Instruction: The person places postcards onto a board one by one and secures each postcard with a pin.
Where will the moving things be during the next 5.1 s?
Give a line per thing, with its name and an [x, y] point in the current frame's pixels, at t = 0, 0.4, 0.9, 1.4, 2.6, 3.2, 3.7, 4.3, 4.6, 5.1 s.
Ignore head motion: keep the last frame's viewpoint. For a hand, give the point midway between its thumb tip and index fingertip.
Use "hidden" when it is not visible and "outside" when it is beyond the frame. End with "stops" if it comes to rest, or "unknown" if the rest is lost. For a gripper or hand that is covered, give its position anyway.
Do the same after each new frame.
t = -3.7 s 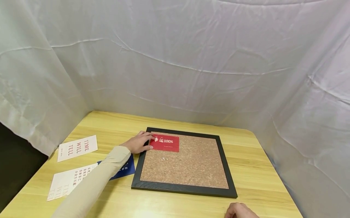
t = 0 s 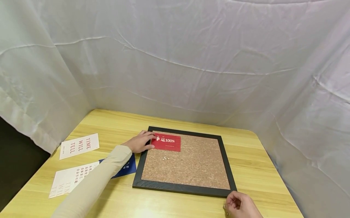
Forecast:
gold thumbtack: hidden [223, 211] [223, 211] hidden [217, 183] [213, 168] [209, 160] [206, 150] [201, 147] [196, 142]
right hand: [228, 206] [230, 203] [223, 214] [223, 214] [217, 184] [213, 169] [211, 161] [207, 151] [203, 148] [197, 143]

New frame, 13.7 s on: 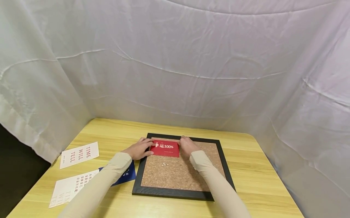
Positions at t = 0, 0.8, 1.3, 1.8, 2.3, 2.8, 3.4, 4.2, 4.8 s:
left hand: [155, 149] [155, 149] [155, 149] [155, 149] [155, 148] [155, 148] [155, 148] [150, 144] [124, 152]
right hand: [181, 148] [180, 147] [181, 147] [191, 146] [211, 153] [227, 163] [229, 172] stops

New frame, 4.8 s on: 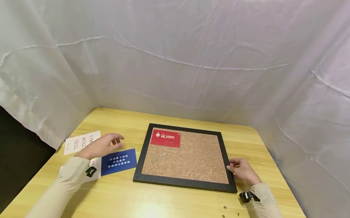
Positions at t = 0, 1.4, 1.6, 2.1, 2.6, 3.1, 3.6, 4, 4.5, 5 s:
blue postcard with white text: [119, 162] [118, 161] [118, 160] [117, 158] [117, 151] [117, 148] [116, 146] [117, 144] [120, 141] [127, 140]
left hand: [125, 142] [105, 164] [106, 162] [105, 161] [105, 151] [102, 149] [102, 148] [102, 146] [105, 143] [111, 141]

